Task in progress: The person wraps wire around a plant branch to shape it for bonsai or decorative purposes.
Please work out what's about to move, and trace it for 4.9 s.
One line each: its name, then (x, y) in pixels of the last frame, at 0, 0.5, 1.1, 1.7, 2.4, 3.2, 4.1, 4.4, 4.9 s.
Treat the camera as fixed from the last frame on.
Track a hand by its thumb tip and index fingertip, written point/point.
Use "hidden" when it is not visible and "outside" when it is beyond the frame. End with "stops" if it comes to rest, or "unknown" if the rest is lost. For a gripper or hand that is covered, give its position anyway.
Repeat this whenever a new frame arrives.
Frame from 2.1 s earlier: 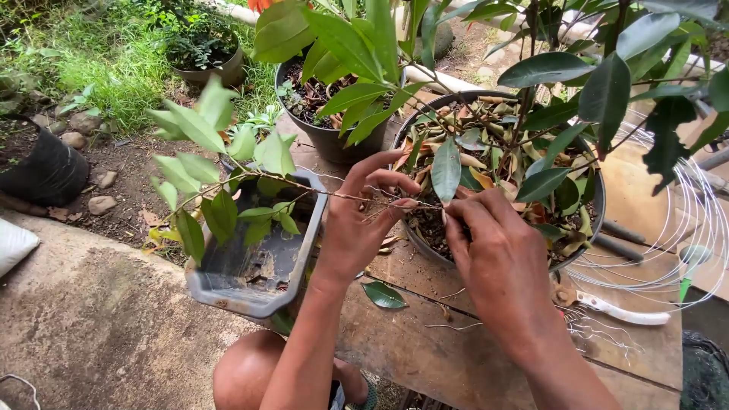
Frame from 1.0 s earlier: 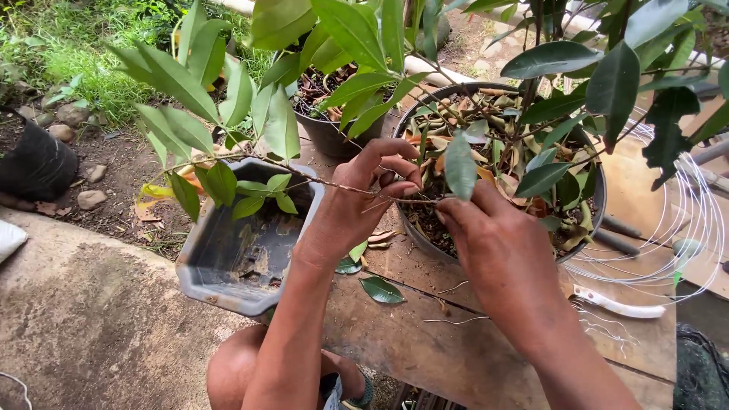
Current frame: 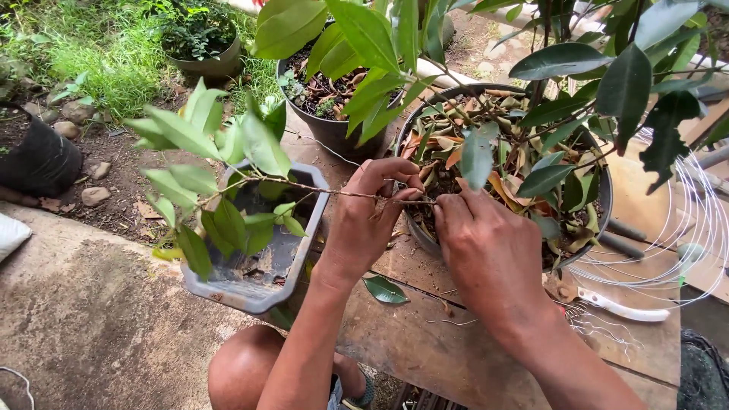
thin leafy branch: (253, 178) (256, 181) (249, 187) (265, 124) (234, 171) (247, 191) (242, 190) (245, 173) (242, 208)
piece of silver wire: (359, 166) (359, 178) (363, 194) (317, 239) hidden hidden (401, 185) (394, 202) (392, 210)
left hand: (413, 194)/(411, 168) (414, 199)/(404, 168) (410, 207)/(396, 173) (409, 220)/(406, 209) (417, 191)/(423, 199) (425, 193)/(438, 189) (419, 205)/(426, 198) (428, 197)/(428, 193) (428, 193)/(421, 165)
right hand: (448, 206)/(452, 201) (446, 208)/(452, 211) (446, 212)/(451, 213) (446, 210)/(450, 209) (453, 222)/(446, 204) (445, 225)/(440, 205) (437, 220)/(433, 212) (441, 221)/(435, 201) (445, 221)/(437, 199)

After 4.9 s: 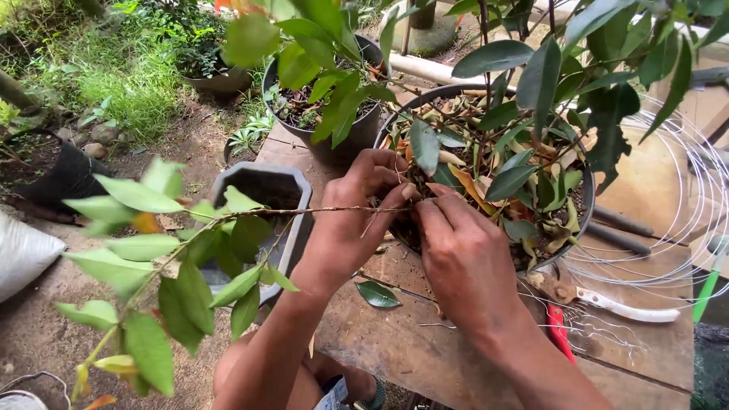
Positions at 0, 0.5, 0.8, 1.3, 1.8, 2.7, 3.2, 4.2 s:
thin leafy branch: (233, 214) (232, 193) (232, 191) (211, 197) (232, 189) (240, 184) (236, 190) (238, 206)
piece of silver wire: (376, 211) (375, 173) (362, 198) (355, 309) (331, 262) (323, 258) (324, 259) (326, 266)
left hand: (410, 193)/(401, 166) (406, 193)/(386, 177) (403, 202)/(372, 204) (409, 226)/(401, 229) (410, 216)/(407, 200) (414, 213)/(413, 206) (416, 214)/(413, 206) (406, 214)/(402, 212)
right hand: (430, 219)/(422, 198) (426, 218)/(425, 197) (426, 218)/(426, 200) (430, 218)/(430, 201) (431, 228)/(429, 198) (457, 229)/(447, 206) (443, 230)/(434, 209) (419, 211)/(418, 205)

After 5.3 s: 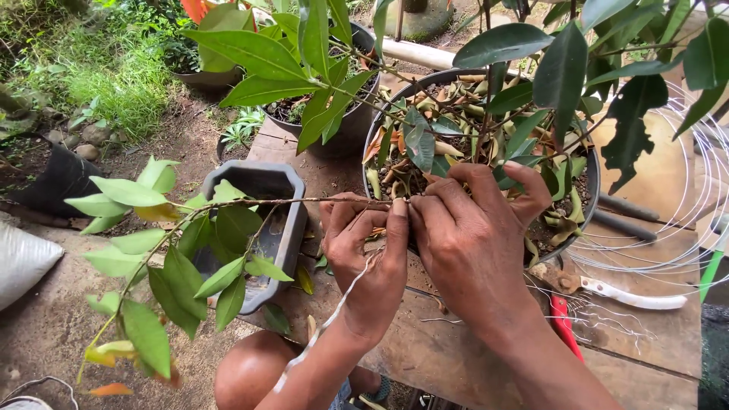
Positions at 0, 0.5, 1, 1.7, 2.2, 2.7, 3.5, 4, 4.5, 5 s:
thin leafy branch: (226, 203) (220, 191) (220, 219) (219, 207) (217, 213) (219, 198) (217, 171) (218, 190) (219, 144) (220, 137)
piece of silver wire: (343, 301) (318, 276) (349, 301) (360, 294) (325, 217) (350, 213) (353, 209) (349, 246) (346, 214) (351, 220)
left hand: (401, 209)/(399, 228) (353, 217)/(360, 191) (395, 235)/(403, 196) (402, 223)/(397, 204) (396, 223)/(396, 214) (396, 219)/(394, 199) (409, 211)/(395, 176) (414, 207)/(398, 171) (413, 208)/(393, 154) (418, 201)/(394, 149)
right hand: (413, 202)/(413, 200) (415, 202)/(410, 196) (414, 206)/(403, 194) (412, 209)/(410, 193) (443, 213)/(434, 207) (419, 213)/(417, 214) (448, 221)/(431, 198) (439, 234)/(429, 212) (463, 233)/(451, 205) (446, 227)/(438, 203)

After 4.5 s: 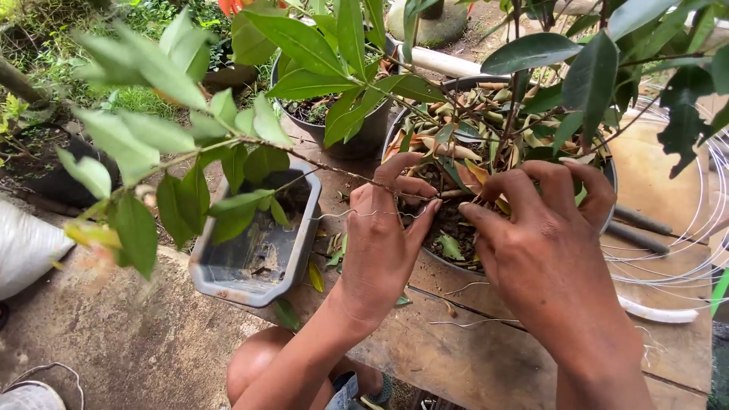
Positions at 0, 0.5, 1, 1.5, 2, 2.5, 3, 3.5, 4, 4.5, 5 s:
thin leafy branch: (245, 140) (246, 133) (248, 153) (246, 190) (247, 155) (248, 167) (250, 166) (248, 170) (245, 174) (243, 190) (246, 192)
piece of silver wire: (364, 213) (369, 219) (365, 220) (382, 251) (378, 208) (374, 232) (377, 236) (383, 233) (377, 199) (332, 213) (335, 228)
left hand: (430, 209)/(414, 155) (437, 202)/(415, 150) (428, 209)/(419, 156) (432, 212)/(418, 162) (427, 214)/(416, 164) (432, 211)/(420, 162) (433, 212)/(423, 163) (431, 213)/(424, 165) (430, 212)/(414, 162) (426, 216)/(413, 193) (421, 219)/(395, 180)
right hand: (480, 236)/(469, 207) (463, 229)/(456, 205) (463, 230)/(450, 213) (461, 234)/(457, 212) (453, 229)/(450, 213) (464, 235)/(448, 214) (461, 217)/(453, 200) (451, 217)/(446, 204) (455, 222)/(447, 205) (455, 213)/(454, 196) (453, 216)/(449, 199)

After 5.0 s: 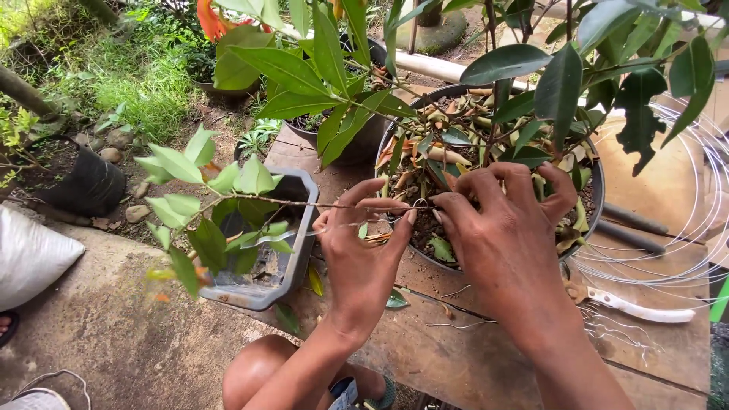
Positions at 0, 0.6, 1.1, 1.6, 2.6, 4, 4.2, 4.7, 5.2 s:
thin leafy branch: (245, 196) (238, 182) (238, 188) (236, 190) (241, 218) (259, 250) (251, 235) (248, 193) (246, 235)
piece of silver wire: (330, 229) (309, 237) (313, 225) (318, 241) (333, 255) (362, 271) (356, 268) (367, 283) (375, 287)
left hand: (413, 220)/(387, 182) (389, 219)/(369, 212) (397, 217)/(386, 208) (404, 217)/(396, 196) (410, 220)/(403, 207) (417, 226)/(421, 208) (418, 224)/(416, 207) (431, 226)/(412, 193) (427, 219)/(423, 208)
right hand: (443, 216)/(439, 200) (442, 205)/(443, 197) (436, 217)/(431, 211) (451, 220)/(434, 206) (445, 218)/(437, 206) (449, 218)/(441, 202) (447, 218)/(438, 202) (454, 210)/(443, 199) (464, 215)/(451, 197)

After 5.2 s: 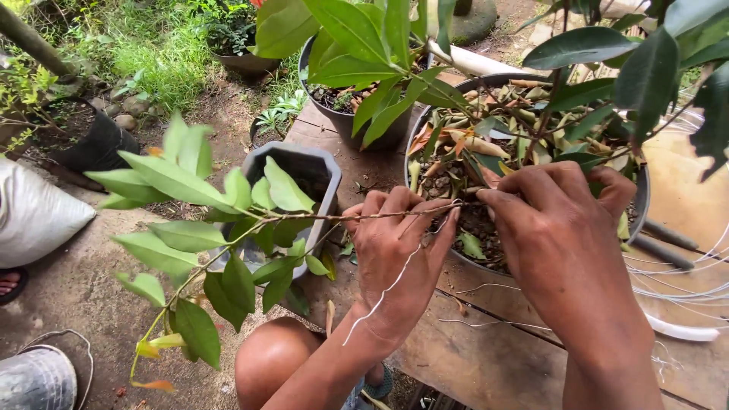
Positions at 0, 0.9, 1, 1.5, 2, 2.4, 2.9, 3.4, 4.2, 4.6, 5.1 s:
thin leafy branch: (264, 219) (263, 155) (262, 155) (266, 156) (259, 186) (259, 190) (269, 186) (260, 184) (264, 128) (264, 140) (262, 156)
piece of silver wire: (394, 282) (396, 273) (401, 280) (388, 277) (401, 286) (449, 280) hidden hidden (437, 222) (431, 215) (438, 195)
left hand: (454, 216)/(452, 204) (455, 219)/(452, 206) (460, 223)/(454, 203) (450, 229)/(449, 207) (454, 232)/(450, 211) (448, 221)/(453, 207) (456, 205)/(450, 199) (439, 212)/(451, 190) (435, 207)/(458, 196) (439, 201)/(460, 197) (439, 200)/(462, 194)
right hand: (493, 215)/(481, 195) (483, 225)/(474, 202) (486, 233)/(472, 202) (472, 224)/(466, 196) (463, 218)/(457, 198) (461, 215)/(454, 197) (466, 216)/(459, 194) (473, 212)/(465, 181) (469, 204)/(468, 196) (472, 205)/(466, 195) (476, 204)/(465, 197)

